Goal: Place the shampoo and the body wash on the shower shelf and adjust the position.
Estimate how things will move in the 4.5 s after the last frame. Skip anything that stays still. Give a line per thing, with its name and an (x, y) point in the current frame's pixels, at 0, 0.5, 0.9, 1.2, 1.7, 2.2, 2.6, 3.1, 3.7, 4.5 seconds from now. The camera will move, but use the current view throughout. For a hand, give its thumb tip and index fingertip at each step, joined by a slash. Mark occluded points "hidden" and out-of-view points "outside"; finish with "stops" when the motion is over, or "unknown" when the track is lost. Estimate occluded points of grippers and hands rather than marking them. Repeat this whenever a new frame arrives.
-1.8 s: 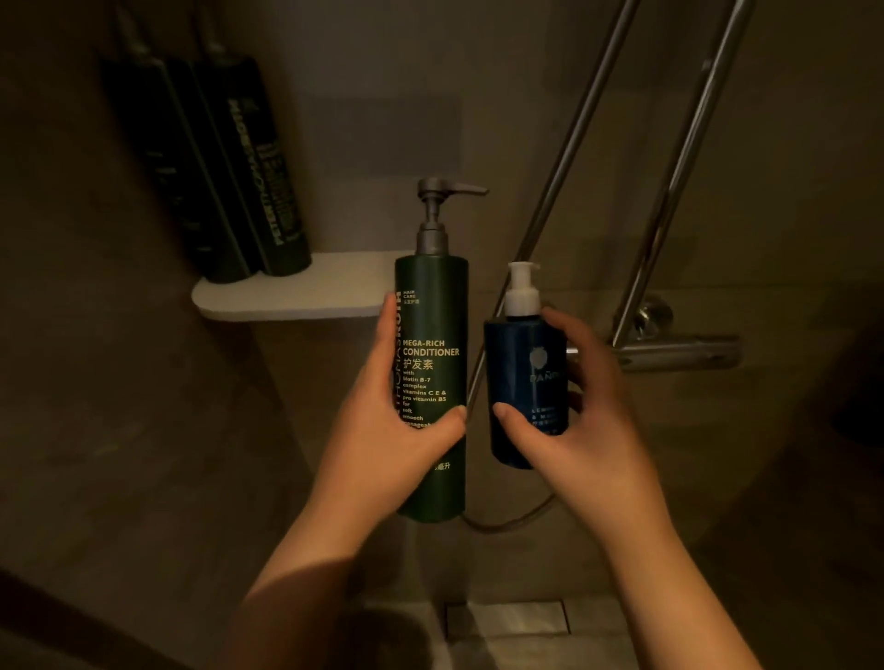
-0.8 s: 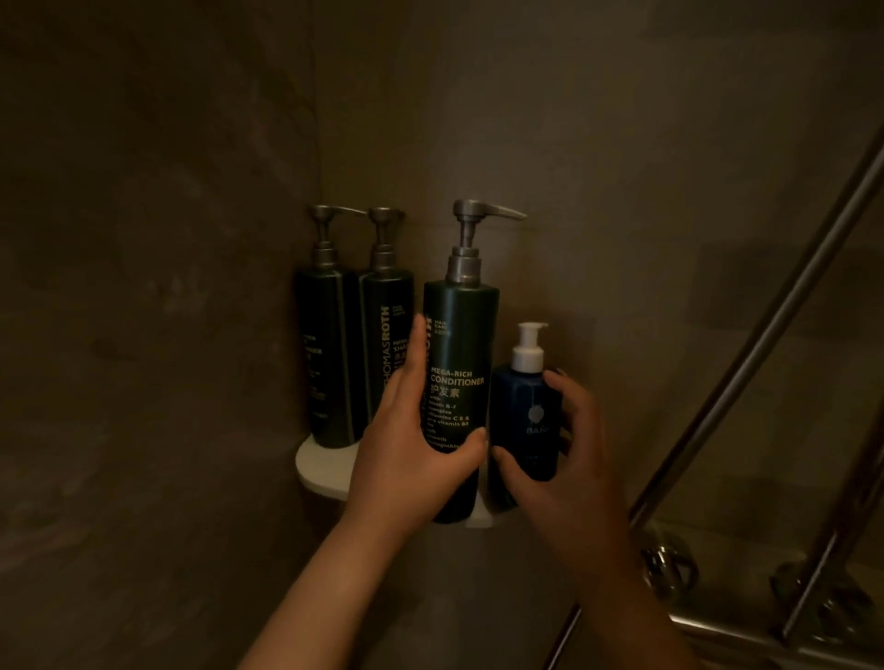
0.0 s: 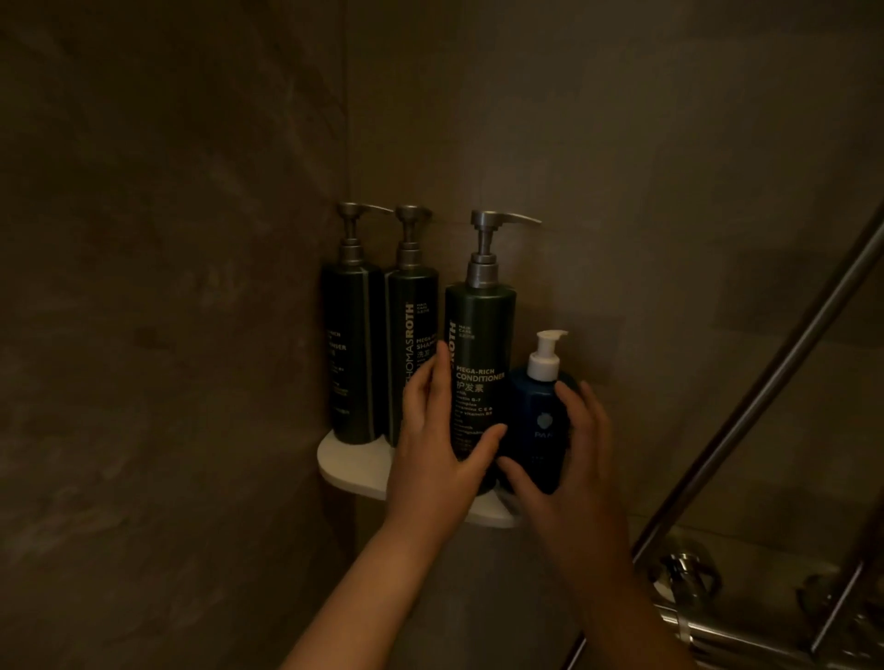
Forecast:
dark green conditioner pump bottle: (478, 376) (475, 372) (464, 358) (463, 357) (453, 364) stops
small blue bottle with white pump: (537, 426) (533, 421) (515, 408) (514, 407) (504, 410) stops
dark green body cleanser pump bottle: (354, 345) (354, 345) (354, 345) (354, 345) (354, 345) (354, 345) (357, 341) (356, 344) (344, 354) (367, 361)
left hand: (503, 421)/(443, 341) (479, 458)/(461, 388) (468, 439)/(449, 366) (464, 434)/(446, 362) (404, 405)/(379, 345) (381, 394)/(329, 336) (385, 397)/(331, 343) (387, 399)/(329, 345) (381, 420)/(308, 363) (393, 424)/(312, 363)
right hand: (500, 459)/(561, 383) (528, 467)/(560, 412) (508, 448)/(542, 394) (505, 446)/(542, 394) (476, 385)/(497, 333) (370, 280)/(359, 226) (350, 202)/(339, 188) (338, 209)/(324, 204) (322, 207)/(310, 198) (334, 199)/(358, 216)

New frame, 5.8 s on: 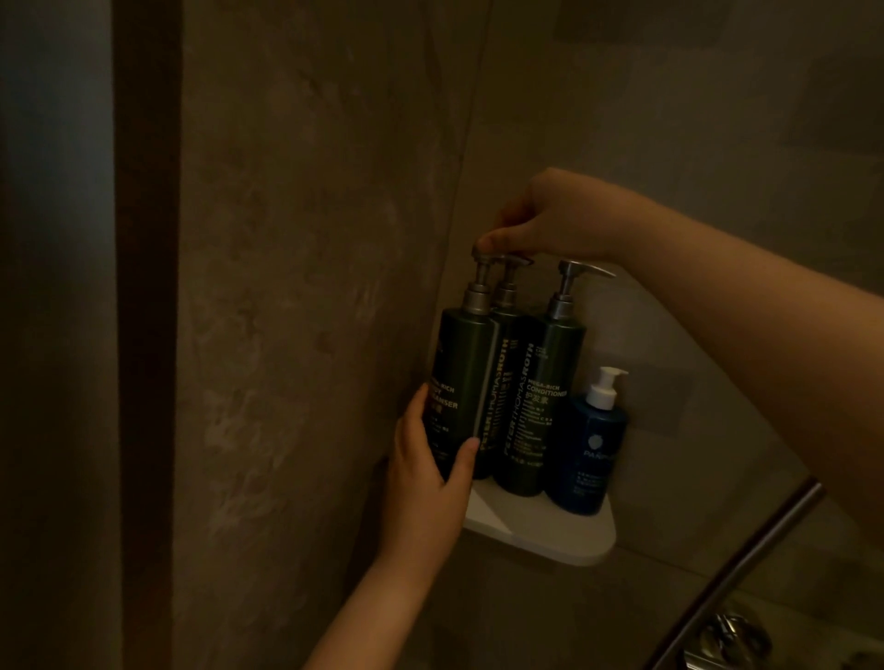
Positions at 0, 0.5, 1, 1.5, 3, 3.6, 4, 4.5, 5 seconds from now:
dark green body cleanser pump bottle: (463, 388) (470, 391) (473, 393) (467, 392) (463, 390) (464, 389) (450, 382) (435, 371) (436, 366)
left hand: (477, 437)/(434, 379) (496, 439)/(438, 383) (496, 450)/(431, 389) (494, 451)/(434, 385) (488, 449)/(422, 392) (489, 463)/(430, 399) (458, 460)/(426, 399) (448, 450)/(425, 390) (443, 446)/(431, 378)
right hand: (473, 240)/(492, 256) (478, 240)/(523, 256) (476, 242)/(518, 252) (515, 258)/(483, 239) (494, 258)/(474, 239) (500, 251)/(474, 234) (494, 252)/(460, 241) (479, 245)/(445, 240) (474, 244)/(447, 238)

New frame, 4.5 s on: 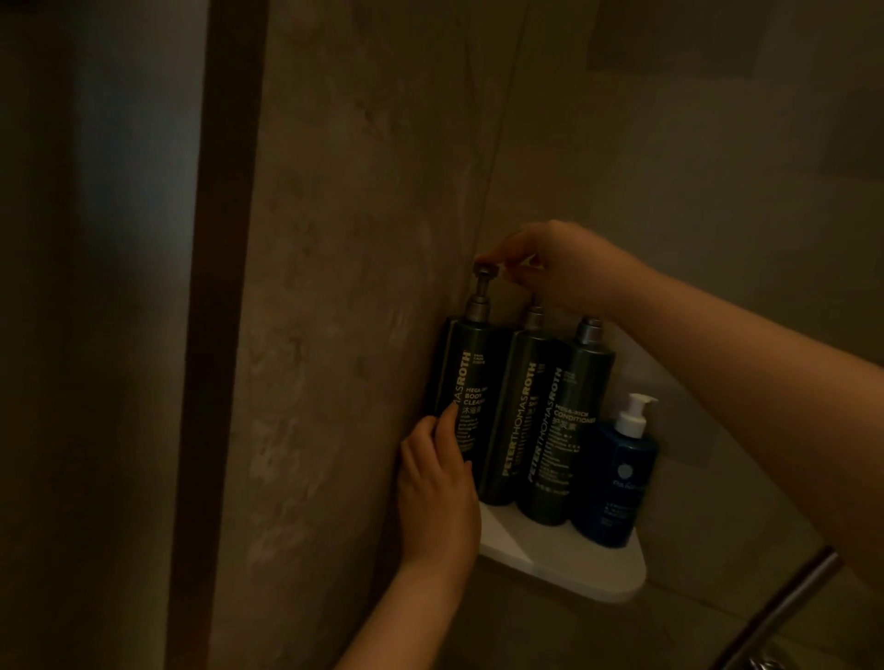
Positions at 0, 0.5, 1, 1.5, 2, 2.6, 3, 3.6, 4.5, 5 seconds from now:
dark green shampoo pump bottle: (518, 409) (518, 409) (518, 409) (518, 409) (517, 411) (511, 426) stops
left hand: (471, 475)/(448, 413) (465, 471)/(455, 401) (467, 465)/(457, 403) (498, 463)/(479, 420) (504, 461)/(477, 413) (527, 482)/(472, 416) (529, 488)/(473, 416) (526, 486)/(470, 417) (528, 491)/(473, 416) (518, 481)/(474, 414)
right hand: (508, 269)/(474, 262) (503, 267)/(475, 260) (509, 273)/(480, 252) (563, 270)/(533, 267) (546, 281)/(524, 271) (541, 288)/(517, 274) (554, 275)/(534, 269) (537, 272)/(561, 280) (565, 265)/(534, 255) (568, 287)/(546, 274)

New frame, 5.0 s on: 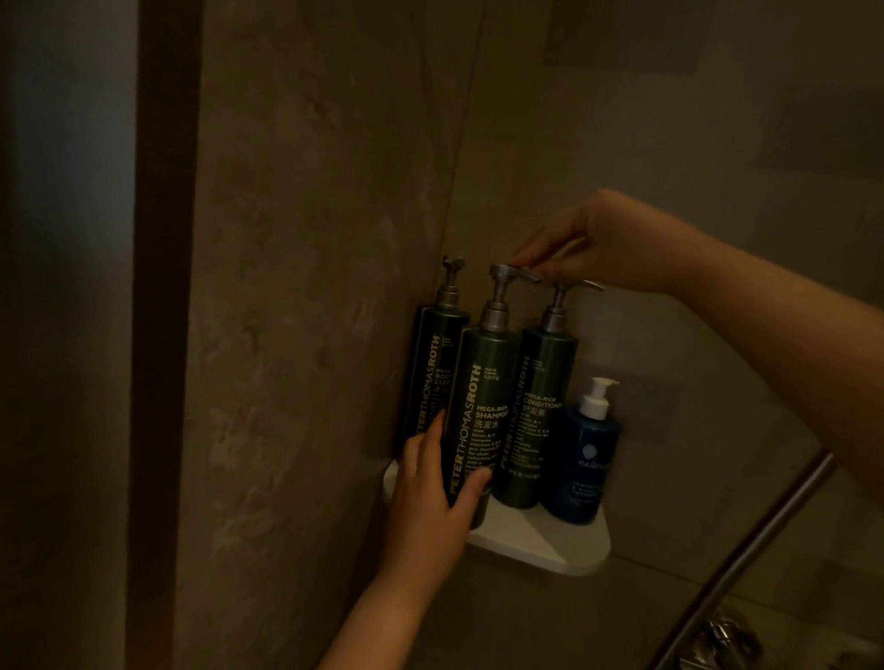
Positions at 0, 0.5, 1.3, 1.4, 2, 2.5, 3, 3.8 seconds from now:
dark green shampoo pump bottle: (479, 413) (479, 413) (479, 413) (479, 414) (480, 411) (488, 401) stops
left hand: (487, 465)/(444, 402) (493, 471)/(439, 404) (496, 464)/(438, 403) (496, 465)/(438, 405) (484, 474)/(444, 418) (490, 457)/(454, 404) (489, 444)/(454, 394) (503, 443)/(470, 396)
right hand: (528, 275)/(506, 262) (509, 277)/(504, 266) (510, 274)/(501, 265) (511, 274)/(502, 265) (522, 273)/(501, 265) (533, 272)/(507, 261) (533, 275)/(506, 262) (563, 279)/(545, 274)

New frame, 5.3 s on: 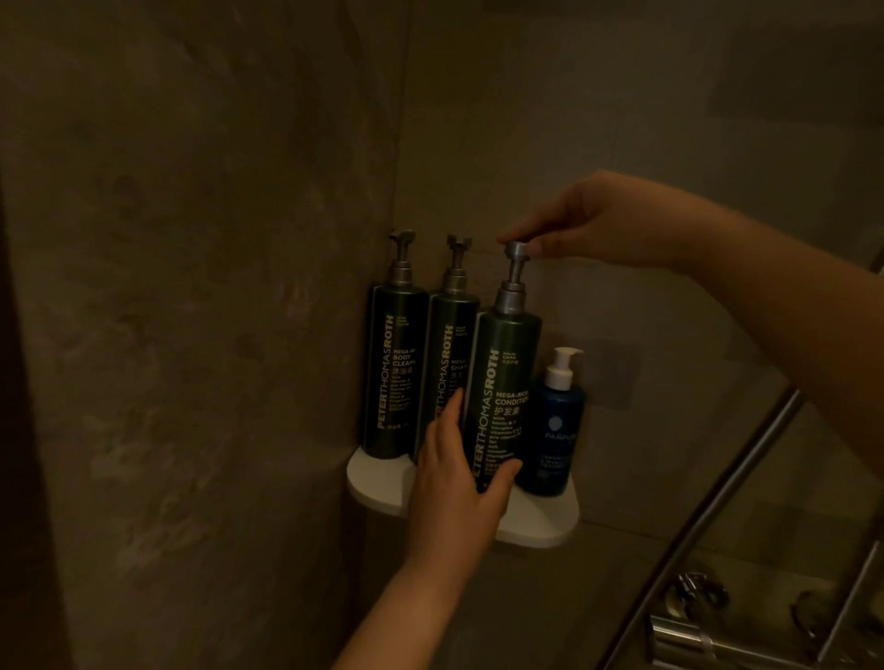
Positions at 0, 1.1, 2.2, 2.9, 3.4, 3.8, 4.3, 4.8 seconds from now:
left hand: (520, 460)/(462, 384) (522, 459)/(462, 383) (522, 460)/(461, 384) (525, 459)/(458, 387) (525, 458)/(458, 387) (525, 459)/(458, 388) (522, 478)/(464, 399) (503, 473)/(481, 403)
right hand: (521, 248)/(495, 240) (521, 243)/(504, 238) (526, 254)/(508, 242) (529, 266)/(506, 235) (527, 253)/(505, 229) (528, 252)/(506, 226) (514, 344)/(528, 300) (516, 352)/(529, 318)

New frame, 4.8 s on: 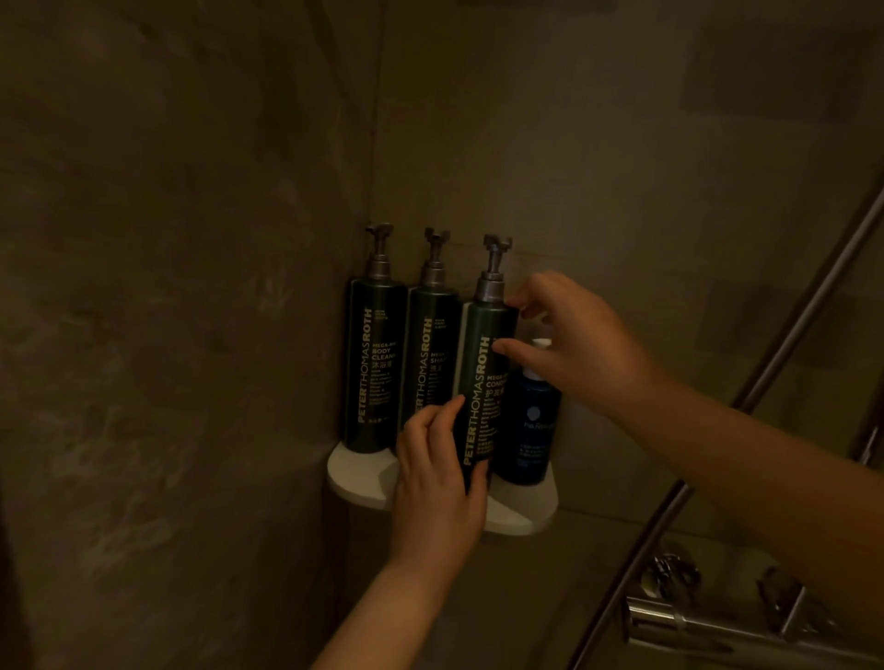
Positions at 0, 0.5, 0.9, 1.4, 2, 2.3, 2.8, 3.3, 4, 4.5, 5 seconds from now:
small blue bottle with white pump: (528, 424) (528, 424) (528, 424) (530, 422) (534, 430) (526, 444) (522, 449) stops
left hand: (483, 463)/(460, 394) (482, 445)/(457, 382) (482, 441)/(457, 380) (496, 460)/(469, 401) (527, 465)/(493, 406) (558, 482)/(499, 401) (554, 484)/(490, 402) (554, 483)/(488, 404) (554, 482)/(488, 403) (554, 481)/(487, 403) (518, 507)/(489, 432)
right hand: (494, 343)/(506, 309) (491, 334)/(504, 305) (491, 331)/(503, 302) (544, 339)/(526, 334) (552, 353)/(535, 339) (535, 359)/(522, 350) (530, 353)/(522, 355) (517, 355)/(525, 359) (550, 368)/(524, 357) (544, 385)/(531, 352) (526, 439)/(536, 390)

